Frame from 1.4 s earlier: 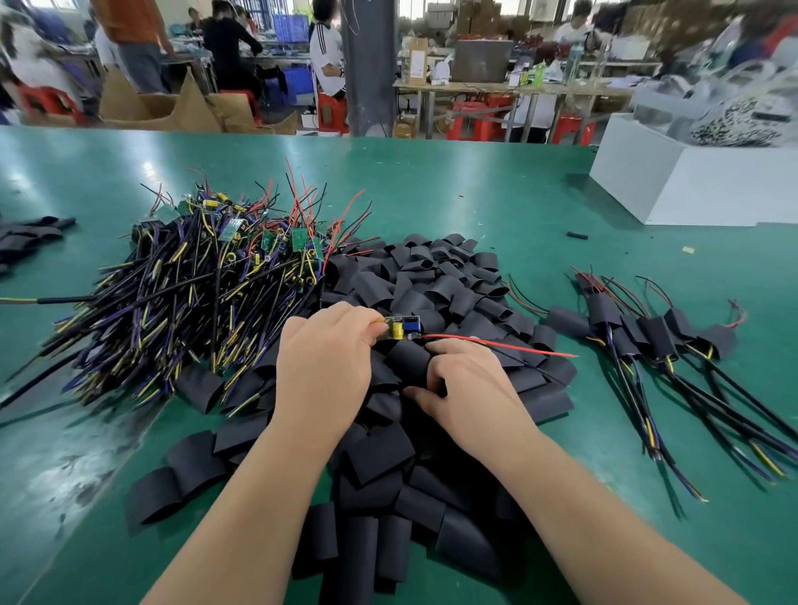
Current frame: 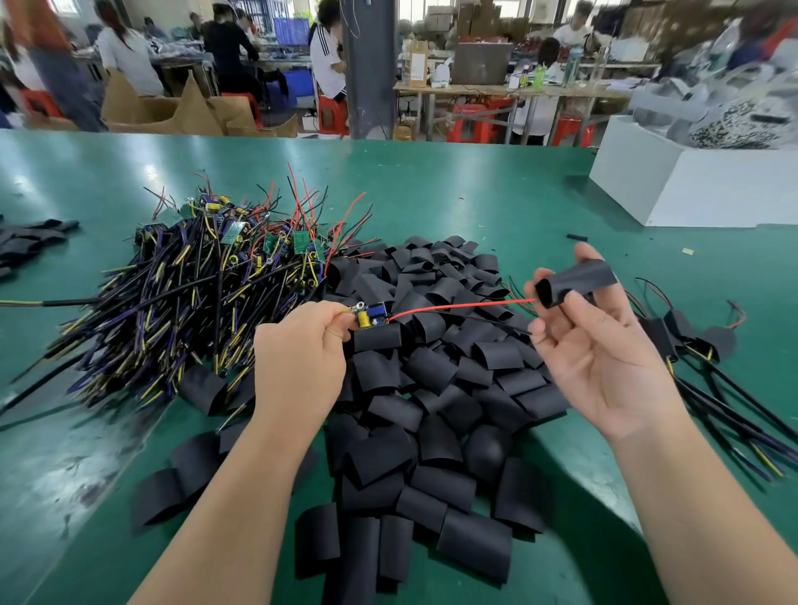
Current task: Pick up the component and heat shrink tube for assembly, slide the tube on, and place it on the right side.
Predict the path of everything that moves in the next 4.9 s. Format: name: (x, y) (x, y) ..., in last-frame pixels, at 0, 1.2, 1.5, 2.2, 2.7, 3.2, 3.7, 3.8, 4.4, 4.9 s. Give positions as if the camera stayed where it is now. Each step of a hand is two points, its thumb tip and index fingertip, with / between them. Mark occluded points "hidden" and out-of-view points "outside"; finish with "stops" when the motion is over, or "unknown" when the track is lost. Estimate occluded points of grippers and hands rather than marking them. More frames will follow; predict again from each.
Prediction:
wired circuit board: (370, 316) (422, 333) (422, 337) (441, 335) (447, 339) (446, 340) (657, 305) (643, 333) stops
black heat shrink tube: (575, 282) (468, 329) (466, 331) (472, 331) (470, 333) (457, 337) (655, 298) (641, 330) stops
left hand: (340, 310)/(350, 315) (391, 328)/(402, 339) (395, 332)/(409, 348) (422, 336)/(427, 332) (428, 338)/(430, 345) (423, 337)/(423, 356) (266, 325)/(256, 296) (273, 330)/(264, 307) (269, 288)/(262, 289) (377, 336)/(388, 331)
right hand: (562, 297)/(576, 245) (463, 349)/(479, 311) (453, 357)/(466, 317) (478, 331)/(469, 324) (476, 327)/(467, 326) (452, 339)/(453, 304) (634, 309)/(642, 294) (612, 340)/(631, 321) (584, 323)/(572, 303) (526, 298)/(509, 294)

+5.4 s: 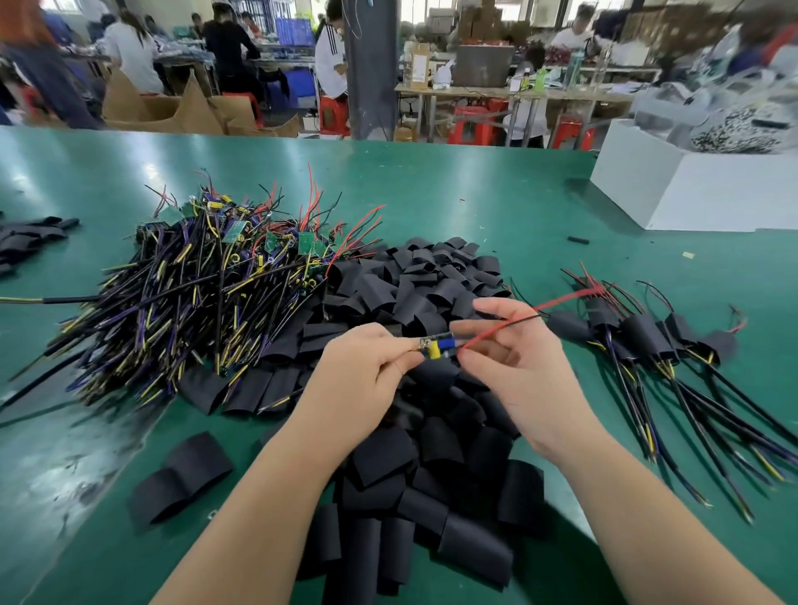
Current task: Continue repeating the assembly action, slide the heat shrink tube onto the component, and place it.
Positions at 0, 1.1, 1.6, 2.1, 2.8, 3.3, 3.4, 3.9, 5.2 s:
wired circuit board: (438, 346) (379, 307) (391, 314) (383, 307) (432, 334) (445, 340) (447, 344) (471, 328) hidden
black heat shrink tube: hidden (586, 286) (565, 288) (558, 294) (484, 324) (469, 334) (457, 342) (481, 326) hidden
left hand: (417, 350)/(427, 334) (345, 313)/(364, 332) (359, 316)/(372, 340) (353, 310)/(369, 328) (404, 336)/(415, 364) (413, 347)/(412, 375) (404, 350)/(404, 380) (445, 352)/(407, 307) (243, 272)/(250, 261)
right hand: (458, 359)/(468, 319) (599, 285)/(581, 287) (589, 282)/(543, 279) (583, 290)/(541, 293) (477, 347)/(492, 309) (464, 345)/(459, 323) (451, 352)/(451, 322) (471, 332)/(480, 305) (528, 329)/(515, 315)

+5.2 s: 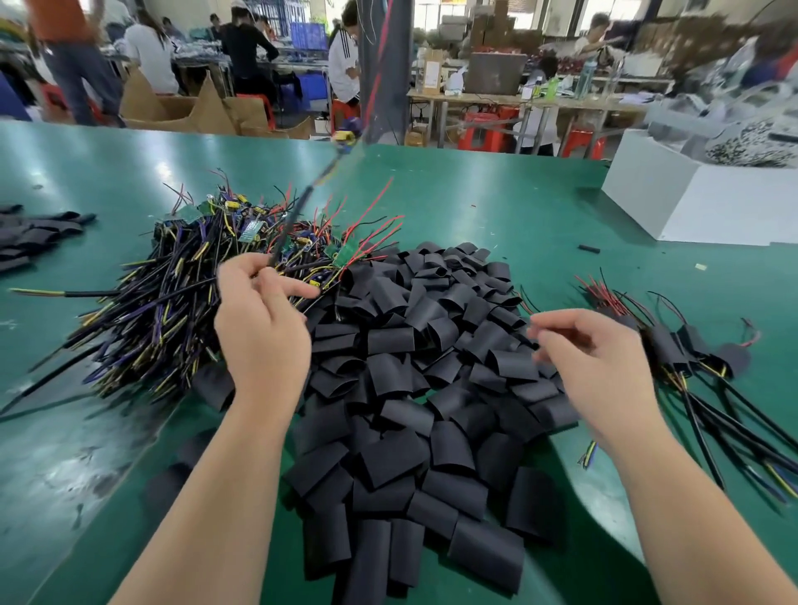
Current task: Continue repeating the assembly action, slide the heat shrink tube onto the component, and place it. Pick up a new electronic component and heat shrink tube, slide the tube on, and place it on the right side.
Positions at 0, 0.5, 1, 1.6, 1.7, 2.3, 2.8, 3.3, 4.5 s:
wired circuit board: (345, 137) (534, 321) (460, 343) (409, 317) (399, 308) (421, 329) (410, 313) (415, 313) (454, 349)
black heat shrink tube: hidden hidden hidden hidden hidden (620, 294) (614, 294) (572, 297) (473, 346)
left hand: (261, 271)/(269, 261) (386, 326)/(403, 339) (425, 351)/(434, 333) (379, 323)/(385, 315) (366, 318)/(374, 309) (389, 333)/(395, 325) (379, 324)/(392, 323) (386, 324)/(397, 322) (429, 352)/(435, 343)
right hand: (541, 336)/(528, 322) (521, 324)/(511, 316) (433, 378)/(441, 339) (422, 402)/(426, 358) (459, 369)/(474, 322) (628, 291)/(612, 255) (621, 293)/(599, 251) (582, 305)/(569, 267) (466, 360)/(468, 329)

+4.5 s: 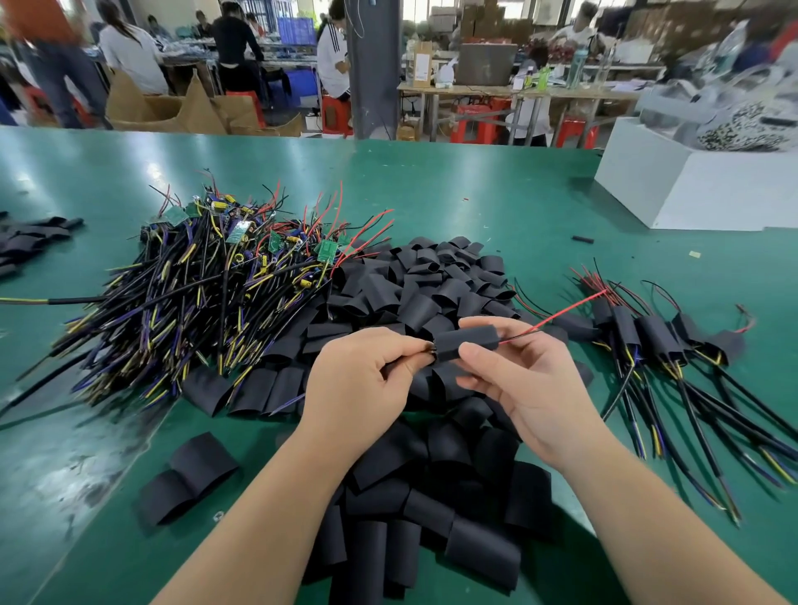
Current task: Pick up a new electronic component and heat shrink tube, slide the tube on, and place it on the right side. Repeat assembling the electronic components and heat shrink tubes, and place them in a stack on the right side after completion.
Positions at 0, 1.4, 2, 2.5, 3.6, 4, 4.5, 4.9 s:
wired circuit board: (446, 346) hidden (607, 341) stops
black heat shrink tube: (465, 342) (559, 342) (604, 333) stops
wired circuit board: hidden hidden (532, 316) (450, 360) (432, 343) (415, 333) (407, 327) (394, 312)
black heat shrink tube: hidden hidden hidden hidden hidden (559, 308) (602, 289) (601, 288)
left hand: (422, 350)/(428, 340) (288, 334)/(289, 330) (399, 334)/(410, 332) (438, 353)/(454, 343) (419, 352)/(416, 348) (397, 339)/(403, 329) (392, 334)/(396, 329) (378, 324)/(380, 327)
right hand: (458, 356)/(460, 326) (549, 339)/(543, 322) (539, 300)/(513, 276) (459, 359)/(459, 350) (452, 401)/(419, 353) (558, 298)/(555, 289) (660, 278)/(589, 255) (646, 278)/(592, 244)

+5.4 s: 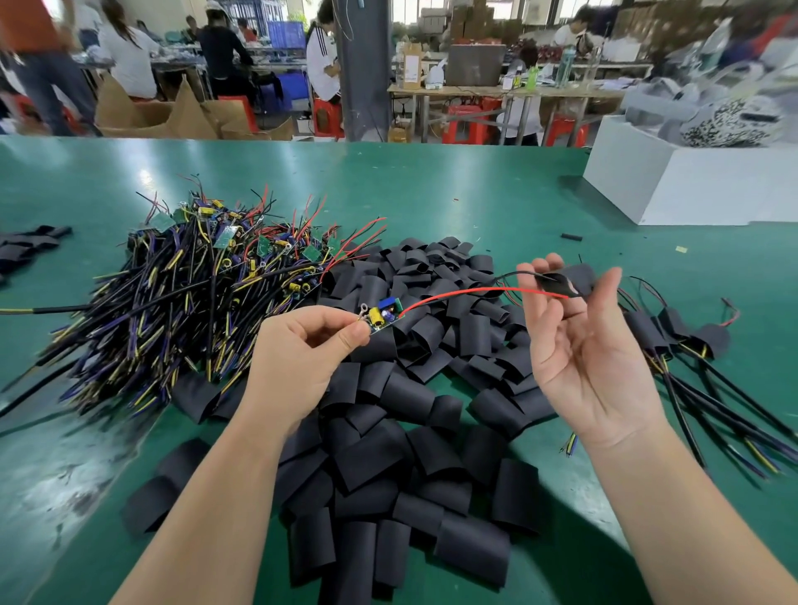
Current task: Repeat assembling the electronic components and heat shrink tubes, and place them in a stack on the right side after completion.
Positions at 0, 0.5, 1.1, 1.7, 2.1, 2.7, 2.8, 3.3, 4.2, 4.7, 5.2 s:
wired circuit board: (382, 313) (378, 309) (380, 312) (430, 338) (427, 339) (438, 336) (440, 335) (457, 330) (566, 337) (571, 340) (576, 343)
black heat shrink tube: (567, 281) (567, 281) (568, 280) (480, 319) (486, 331) (464, 332) (462, 331) (468, 327) (564, 332) (568, 334) (572, 337)
wired circuit board: hidden hidden hidden hidden hidden hidden hidden hidden hidden (357, 195) (488, 319)
left hand: (366, 324)/(366, 327) (360, 319)/(365, 327) (363, 321)/(365, 325) (418, 346)/(418, 337) (410, 344)/(414, 337) (424, 340)/(425, 328) (419, 339)/(429, 331) (434, 355)/(384, 325) (278, 293)/(271, 275) (253, 229)/(258, 247) (374, 336)/(377, 320)
right hand: (614, 275)/(548, 257) (611, 274)/(549, 246) (613, 266)/(550, 250) (473, 330)/(469, 297) (473, 358)/(476, 314) (473, 322)/(441, 329) (475, 318)/(448, 326) (460, 334)/(459, 307) (547, 332)/(539, 313) (510, 342)/(495, 338) (510, 310)/(499, 306)

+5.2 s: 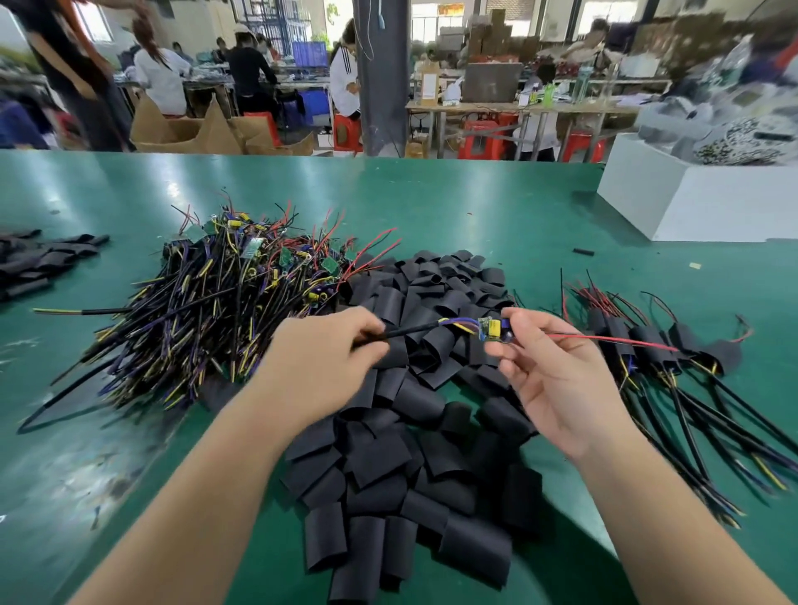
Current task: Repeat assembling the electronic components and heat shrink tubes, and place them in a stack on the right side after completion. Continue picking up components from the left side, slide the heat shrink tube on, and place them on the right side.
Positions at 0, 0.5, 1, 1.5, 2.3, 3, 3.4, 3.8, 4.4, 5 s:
wired circuit board: (494, 328) (464, 346) (443, 354) (415, 340) (399, 325) (431, 341) (442, 353) (445, 354) (596, 321) hidden
black heat shrink tube: hidden hidden hidden hidden (577, 296) (478, 332) (465, 347) (453, 351) (592, 308) (551, 347)
left hand: (386, 342)/(389, 327) (444, 354)/(434, 351) (422, 362)/(425, 344) (398, 352)/(401, 353) (382, 333)/(383, 338) (409, 350)/(411, 354) (424, 356)/(421, 357) (412, 364)/(413, 363) (301, 332)/(295, 313) (284, 328)/(290, 333)
right hand: (515, 321)/(504, 316) (481, 337)/(470, 337) (459, 360)/(456, 325) (407, 407)/(426, 397) (597, 301)/(575, 299) (480, 349)/(485, 319) (463, 351)/(463, 340) (448, 363)/(449, 331) (595, 306)/(594, 291) (534, 346)/(522, 328)

